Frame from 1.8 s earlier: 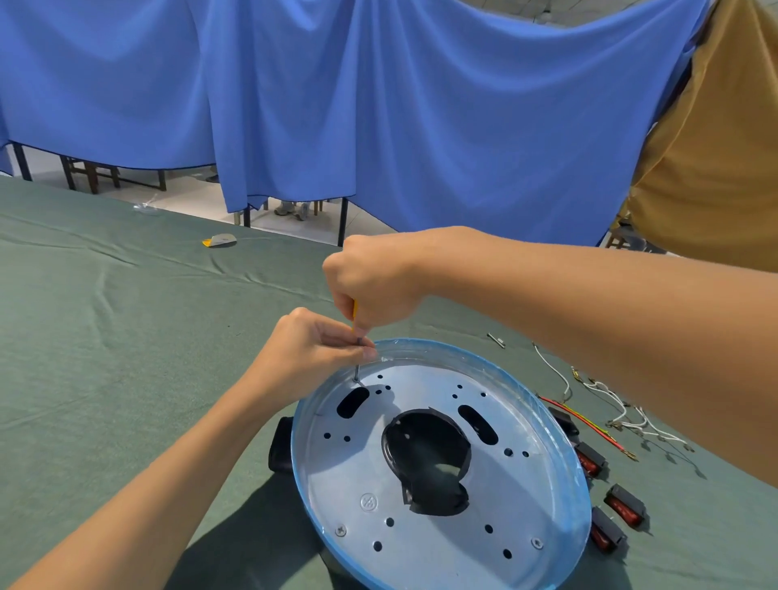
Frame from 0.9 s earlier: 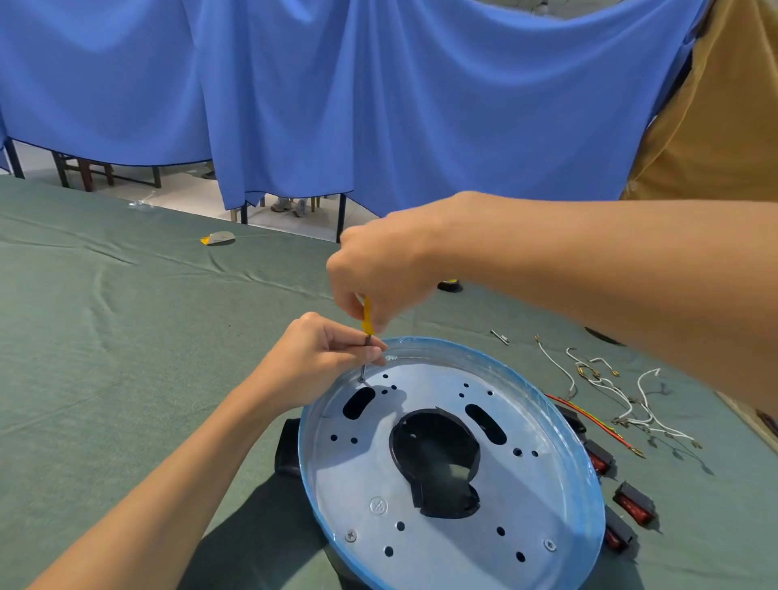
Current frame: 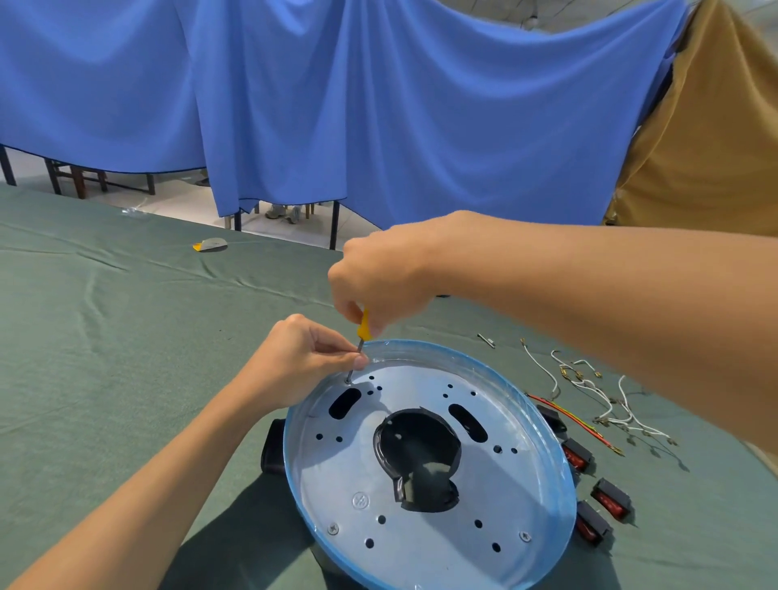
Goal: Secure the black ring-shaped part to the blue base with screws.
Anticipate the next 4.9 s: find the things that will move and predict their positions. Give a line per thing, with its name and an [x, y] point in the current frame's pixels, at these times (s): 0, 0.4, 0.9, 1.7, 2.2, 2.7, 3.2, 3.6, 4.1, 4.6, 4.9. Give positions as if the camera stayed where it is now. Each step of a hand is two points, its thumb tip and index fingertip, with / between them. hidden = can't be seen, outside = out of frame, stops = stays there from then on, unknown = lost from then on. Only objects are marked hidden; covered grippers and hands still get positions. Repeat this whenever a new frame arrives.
yellow-handled screwdriver: [365, 326] [366, 331] [363, 332] [362, 329] [358, 335] [355, 327] [343, 332] [350, 337] [360, 344] [350, 355] [353, 351]
left hand: [364, 364]/[366, 362] [366, 362]/[368, 359] [365, 360]/[368, 362] [365, 362]/[368, 360] [365, 362]/[367, 361] [365, 361]/[365, 367] [365, 365]/[367, 365] [365, 369]/[363, 361] [359, 371]/[370, 358] [338, 379]/[371, 353] [340, 376]/[337, 393]
right hand: [365, 329]/[371, 315] [354, 303]/[379, 323] [351, 311]/[370, 315] [347, 300]/[368, 315] [351, 319]/[366, 320] [363, 304]/[366, 311] [333, 303]/[346, 320] [333, 306]/[347, 315] [352, 306]/[359, 314] [337, 307]/[352, 316] [346, 315]/[346, 308]

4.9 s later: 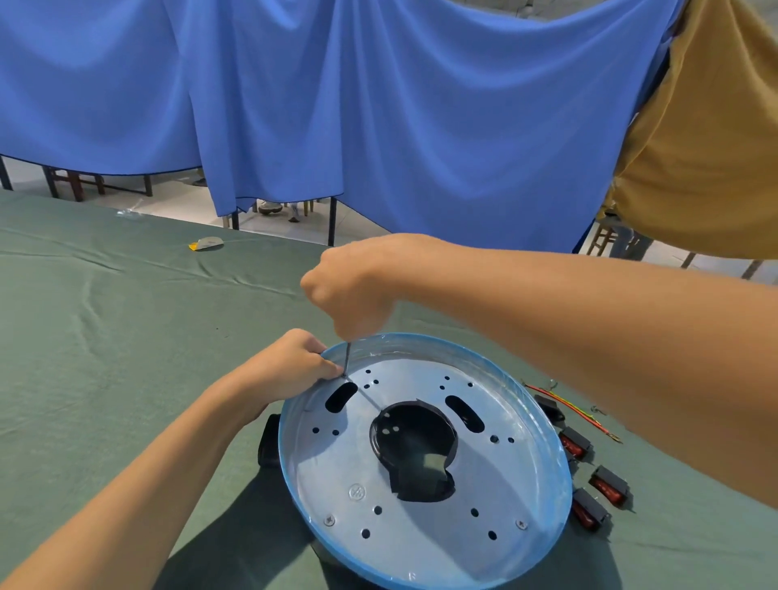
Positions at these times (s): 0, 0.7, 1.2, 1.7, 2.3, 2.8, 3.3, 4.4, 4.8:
round blue base with black ring: [423, 457] [413, 456] [409, 451] [436, 327] [394, 288] [382, 360] [368, 364] [356, 361] [364, 332]
yellow-handled screwdriver: [348, 346] [494, 332] [528, 329] [586, 343] [535, 393] [499, 428] [501, 430] [499, 439] [499, 439]
left hand: [337, 371]/[334, 388] [348, 380]/[333, 384] [343, 374]/[337, 390] [348, 253]/[373, 245] [331, 317]/[379, 260] [373, 374]/[419, 360] [381, 437]/[394, 385] [441, 365]/[408, 378] [420, 335]/[398, 347]
right hand: [339, 310]/[340, 302] [476, 322]/[503, 356] [524, 318]/[511, 349] [585, 328]/[557, 350] [534, 388]/[535, 424] [501, 423]/[507, 421] [493, 414]/[511, 420] [474, 339]/[468, 346] [509, 335]/[491, 329]

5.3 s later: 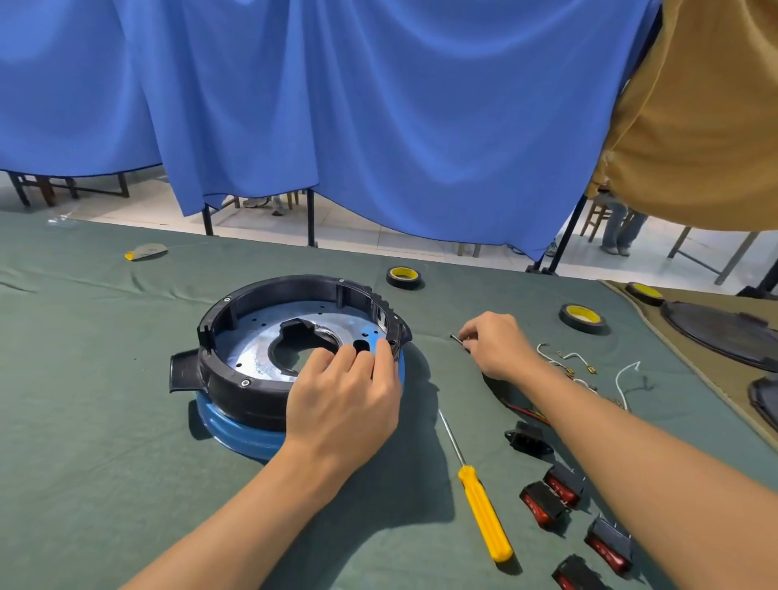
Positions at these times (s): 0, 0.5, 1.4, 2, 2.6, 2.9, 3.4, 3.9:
long silver screw: [458, 342] [464, 342] [384, 334] [388, 341] hidden hidden hidden hidden
long silver screw: hidden hidden hidden hidden [461, 336] [462, 337] [416, 347] [420, 341]
left hand: [368, 367]/[368, 356] [370, 370]/[371, 346] [374, 363]/[369, 356] [375, 364]/[370, 351] [365, 381]/[372, 342] [380, 419]/[365, 349] [379, 404]/[363, 339] [364, 410]/[346, 333]
right hand: [470, 338]/[461, 341] [483, 339]/[471, 342] [394, 330]/[383, 329] [416, 330]/[385, 336] [462, 338]/[474, 347] [472, 344]/[475, 342] [415, 353]/[406, 345] [418, 351]/[412, 344]

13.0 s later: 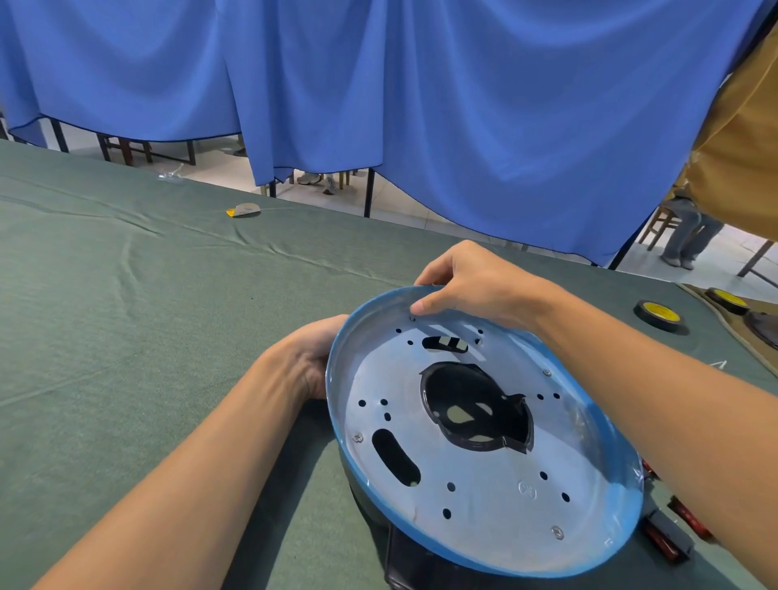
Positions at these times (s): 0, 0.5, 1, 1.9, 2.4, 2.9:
round blue base with black ring: [481, 428] [480, 433] [478, 438] [470, 447] [466, 436] [456, 434]
right hand: [410, 310]/[409, 308] [406, 295]/[418, 283] [397, 327]/[387, 330] [379, 341]/[374, 346] [390, 327]/[385, 327] [392, 316]/[385, 318]

